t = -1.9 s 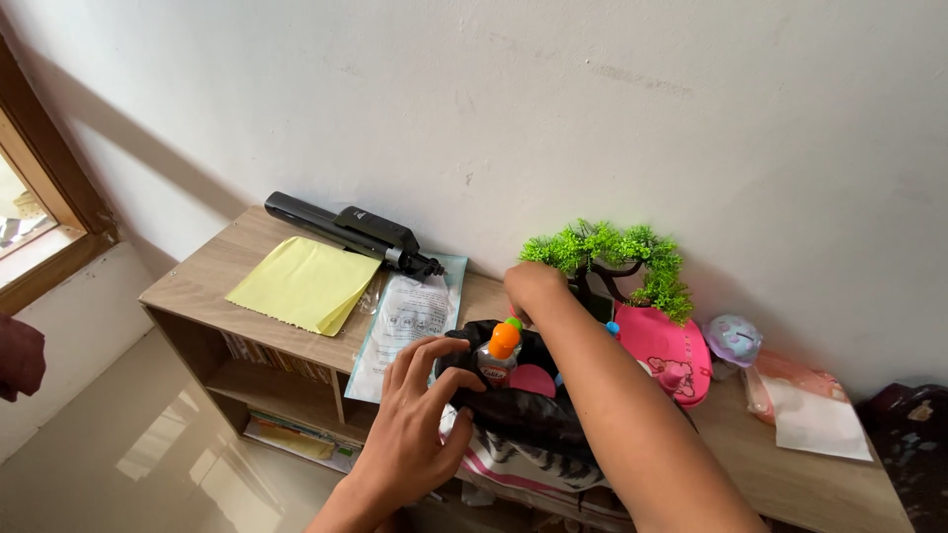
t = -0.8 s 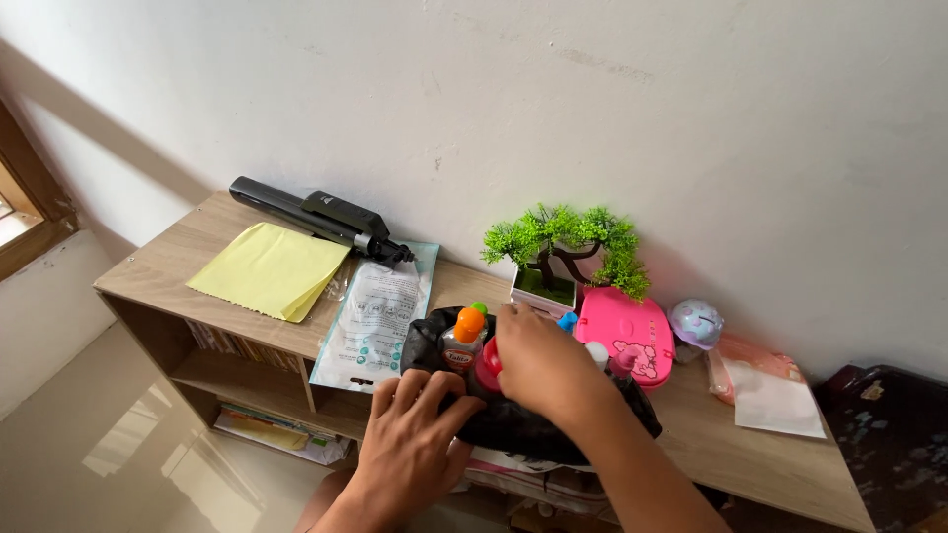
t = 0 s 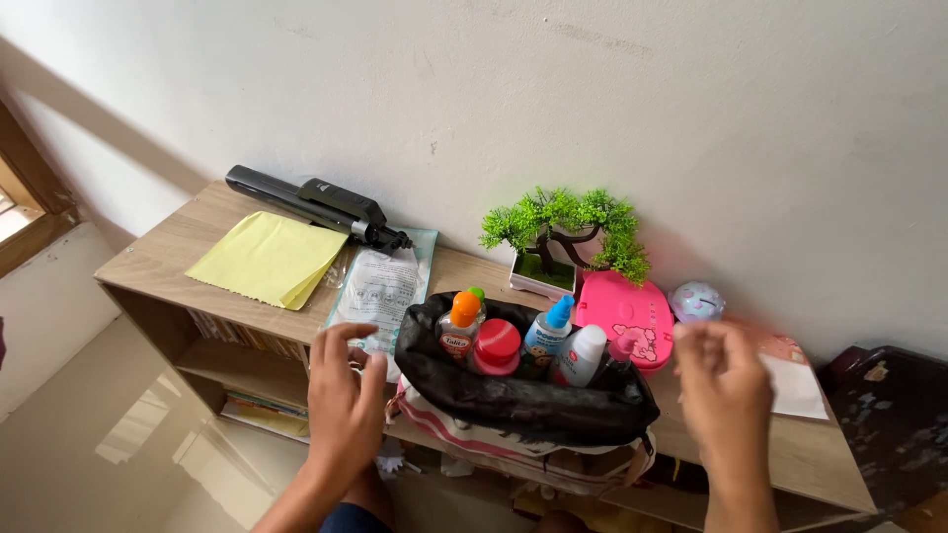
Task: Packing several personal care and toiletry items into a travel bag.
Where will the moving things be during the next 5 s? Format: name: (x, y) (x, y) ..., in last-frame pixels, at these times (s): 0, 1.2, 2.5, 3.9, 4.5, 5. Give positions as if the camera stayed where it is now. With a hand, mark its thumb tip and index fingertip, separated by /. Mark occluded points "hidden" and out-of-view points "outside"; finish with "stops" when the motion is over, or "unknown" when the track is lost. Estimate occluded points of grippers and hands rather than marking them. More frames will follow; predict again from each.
black-lined travel bag: (521, 397) (471, 433) outside hidden hidden hidden
jar with wide red lid: (496, 346) (446, 396) outside hidden hidden hidden
clear bottle with orange cap: (461, 323) (404, 379) hidden hidden hidden hidden
clear bottle with green cap: (476, 298) (426, 348) hidden hidden hidden hidden
bottle with blue cap: (547, 333) (525, 358) hidden hidden hidden hidden
small white-capped bottle: (579, 357) (555, 388) hidden hidden hidden hidden
slim pink spray bottle: (621, 360) (600, 378) hidden hidden hidden hidden
left hand: (386, 370)/(379, 333) (362, 369)/(355, 398) outside unknown
right hand: (688, 323)/(689, 322) (593, 435)/(580, 418) outside unknown

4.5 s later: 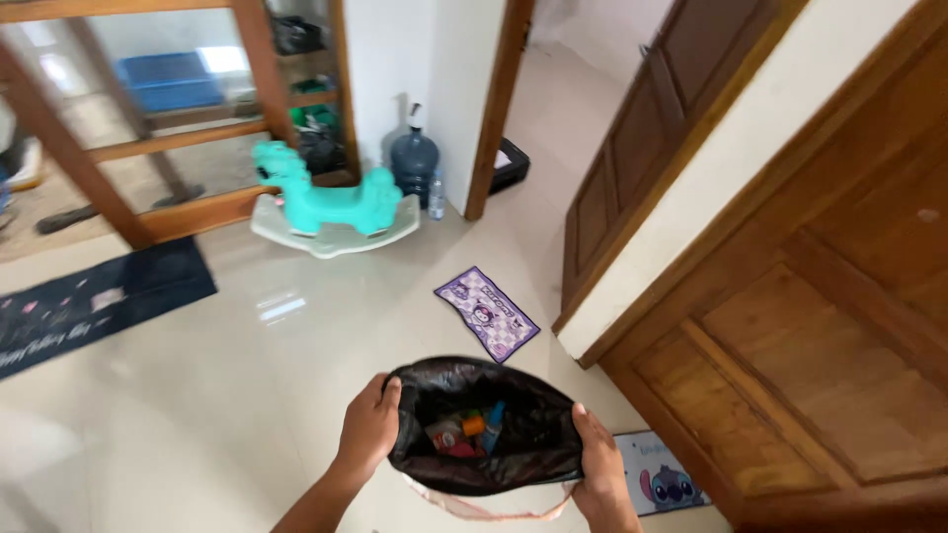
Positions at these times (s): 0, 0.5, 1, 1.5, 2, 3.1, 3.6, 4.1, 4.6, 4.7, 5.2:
black-lined travel bag: (483, 429) (574, 401) (621, 338) (668, 259) (749, 177) (809, 53) (784, 6) (741, 8) (739, 5) (729, 17) (744, 4)
jar with wide red lid: (461, 449) (539, 427) (593, 349) (635, 288) hidden hidden hidden (711, 47) stops
clear bottle with orange cap: (459, 429) (556, 397) (605, 335) (665, 253) (744, 171) (798, 58) hidden hidden hidden hidden (728, 41)
clear bottle with green cap: hidden hidden hidden hidden hidden (762, 85) (748, 37) (708, 46) stops
bottle with blue cap: (492, 425) (573, 412) (610, 354) (658, 280) hidden (773, 85) (746, 31) (704, 33) stops
small white-capped bottle: hidden hidden hidden hidden hidden (748, 132) (720, 70) (684, 66) stops
slim pink spray bottle: hidden hidden hidden hidden (737, 217) (795, 90) (761, 29) (714, 22) stops
left hand: (396, 381)/(397, 392) (502, 330)/(512, 338) (549, 277)/(554, 294) (609, 208)/(607, 224) (718, 135)/(731, 140) (775, 28)/(781, 44) (757, 2)/(754, 11) (729, 11)/(712, 39) (730, 19)/(717, 32) (730, 20)/(717, 33) (742, 11)/(730, 19)
right hand: (580, 411)/(557, 411) (676, 412)/(644, 404) (728, 345)/(699, 344) (759, 278)/(739, 274) (808, 194)/(784, 190) (848, 40)/(838, 44) outside outside outside outside (735, 40)/(729, 42)

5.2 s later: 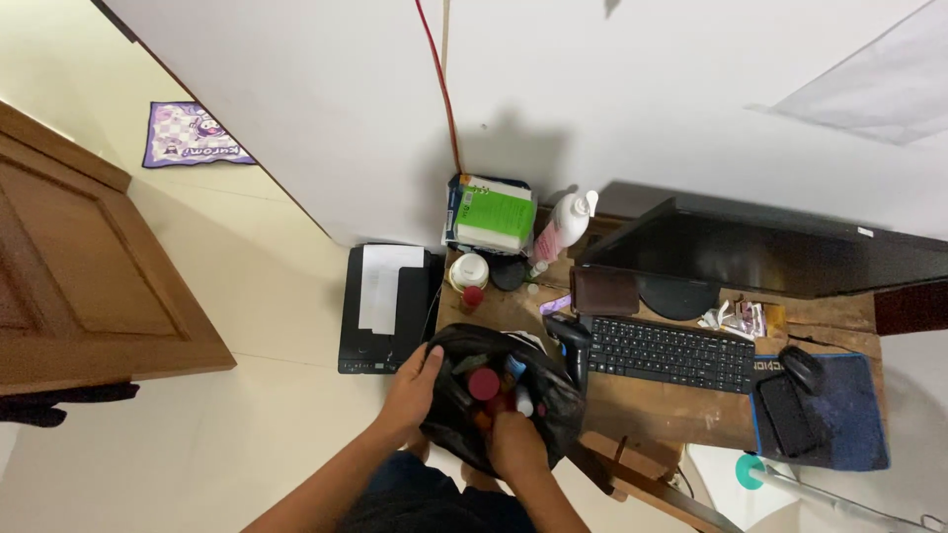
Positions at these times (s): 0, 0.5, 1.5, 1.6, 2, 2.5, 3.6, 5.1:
black-lined travel bag: (501, 397) (491, 401) (493, 403) (492, 400) (497, 402) (492, 397) (488, 389) (474, 395)
clear bottle with orange cap: (487, 416) (486, 423) (484, 442) (482, 442) (461, 441) (434, 440) stops
left hand: (438, 348)/(455, 349) (435, 351)/(447, 352) (441, 353)/(448, 356) (443, 354)/(450, 353) (446, 357)/(451, 357) (440, 346)/(444, 339) (437, 339)/(441, 337) (419, 341)/(439, 357)
right hand: (482, 429)/(493, 426) (475, 428)/(481, 411) (512, 414)/(526, 414) (510, 416)/(527, 416) (479, 396)/(480, 394) (483, 407)/(488, 410) (481, 390)/(477, 361) (459, 306)/(474, 287)

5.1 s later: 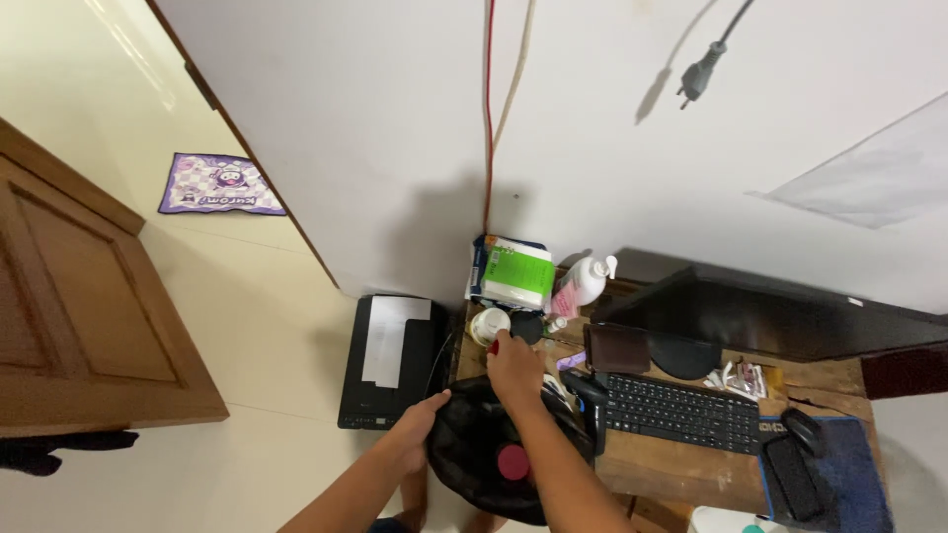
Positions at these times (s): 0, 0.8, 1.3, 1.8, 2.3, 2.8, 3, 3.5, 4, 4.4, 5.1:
black-lined travel bag: (501, 449) (508, 425) (511, 430) (509, 429) (511, 427) (511, 429) (515, 434) stops
bottle with blue cap: hidden hidden (531, 389) (530, 401) (529, 413) (528, 424) (536, 431) hidden hidden hidden (534, 424)
dark bottle with red cap: (493, 348) (512, 412) stops
left hand: (449, 391)/(465, 409) (467, 406)/(462, 389) (462, 408)/(463, 392) (463, 411)/(462, 395) (463, 410)/(464, 394) (467, 406)/(463, 391) stops
right hand: (487, 359)/(501, 341) (509, 423)/(520, 396) (511, 415)/(528, 401) (541, 401)/(533, 385) (540, 403)/(532, 382) (547, 415)/(539, 389) (546, 432)/(543, 417) (537, 431)/(532, 419) (521, 399)/(524, 391) (528, 395)/(534, 399) (551, 430)/(546, 412)

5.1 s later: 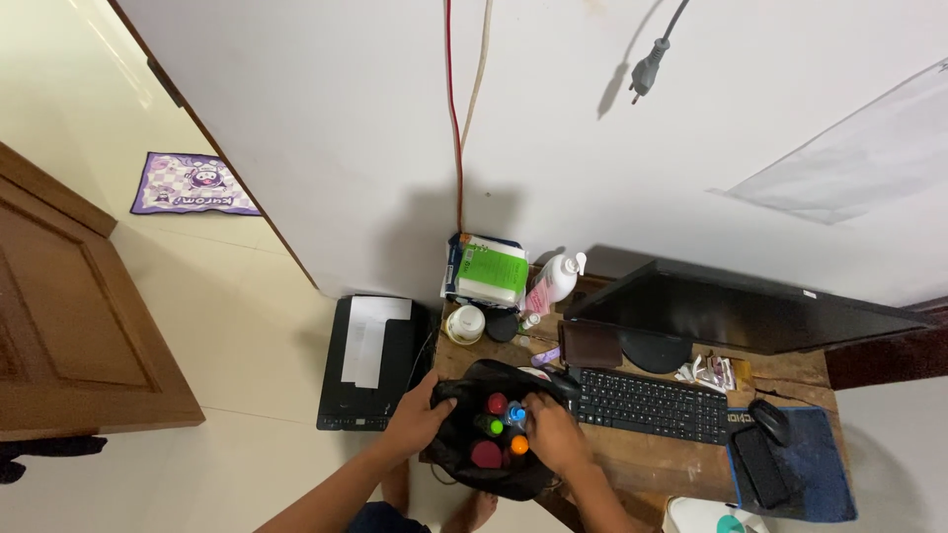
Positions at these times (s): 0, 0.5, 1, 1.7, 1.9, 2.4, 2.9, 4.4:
clear bottle with orange cap: (517, 444) (517, 444) (517, 444) (530, 449) (528, 450) (526, 450) (530, 467) (530, 467)
slim pink spray bottle: (537, 397) (537, 397) (537, 397) (537, 397) (537, 397) (537, 397) (537, 397) (546, 419)
right hand: (532, 420)/(527, 403) (535, 437)/(531, 413) (537, 453)/(529, 423) (535, 460)/(537, 439) (528, 462)/(532, 440) (528, 452)/(542, 442) (548, 464)/(543, 437) (551, 428)/(546, 416)

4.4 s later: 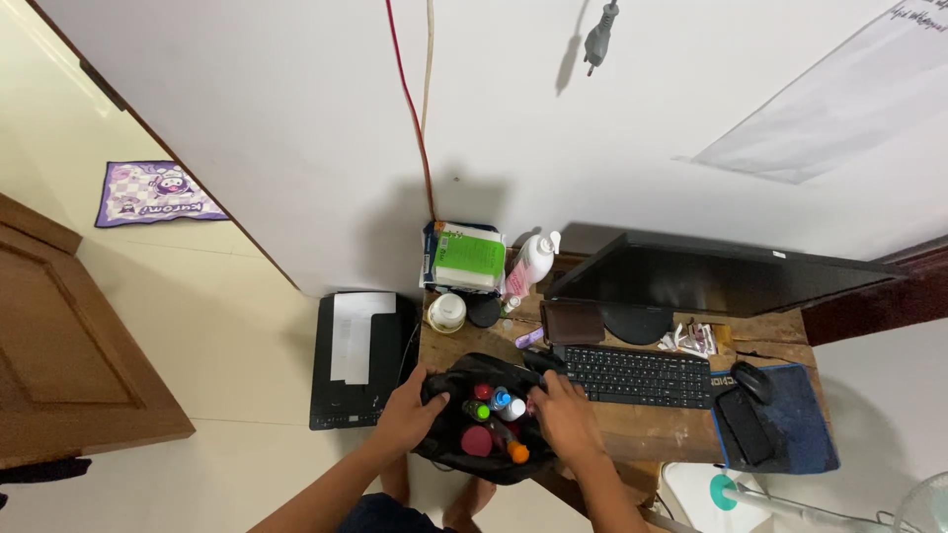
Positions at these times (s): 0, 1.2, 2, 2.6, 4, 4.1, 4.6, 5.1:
clear bottle with orange cap: (512, 447) (512, 447) (512, 447) (522, 449) (473, 437) stops
slim pink spray bottle: (532, 403) hidden (473, 401) stops
small green and white spray bottle: (511, 305) (511, 305) (511, 305) (511, 305) (511, 305) (511, 305) (519, 300) (558, 328)
left hand: (446, 395)/(436, 378) (443, 396)/(433, 378) (443, 400)/(434, 380) (442, 399)/(432, 380) (433, 401)/(418, 373) (435, 401)/(412, 363) (438, 396)/(425, 378) (454, 391)/(427, 369)
right hand: (539, 410)/(534, 399) (469, 408)/(473, 400) (545, 448)/(533, 436) (522, 463)/(524, 437) (517, 408)/(519, 407) (537, 366)/(537, 364) (523, 311)/(523, 289) (562, 338)/(572, 325)

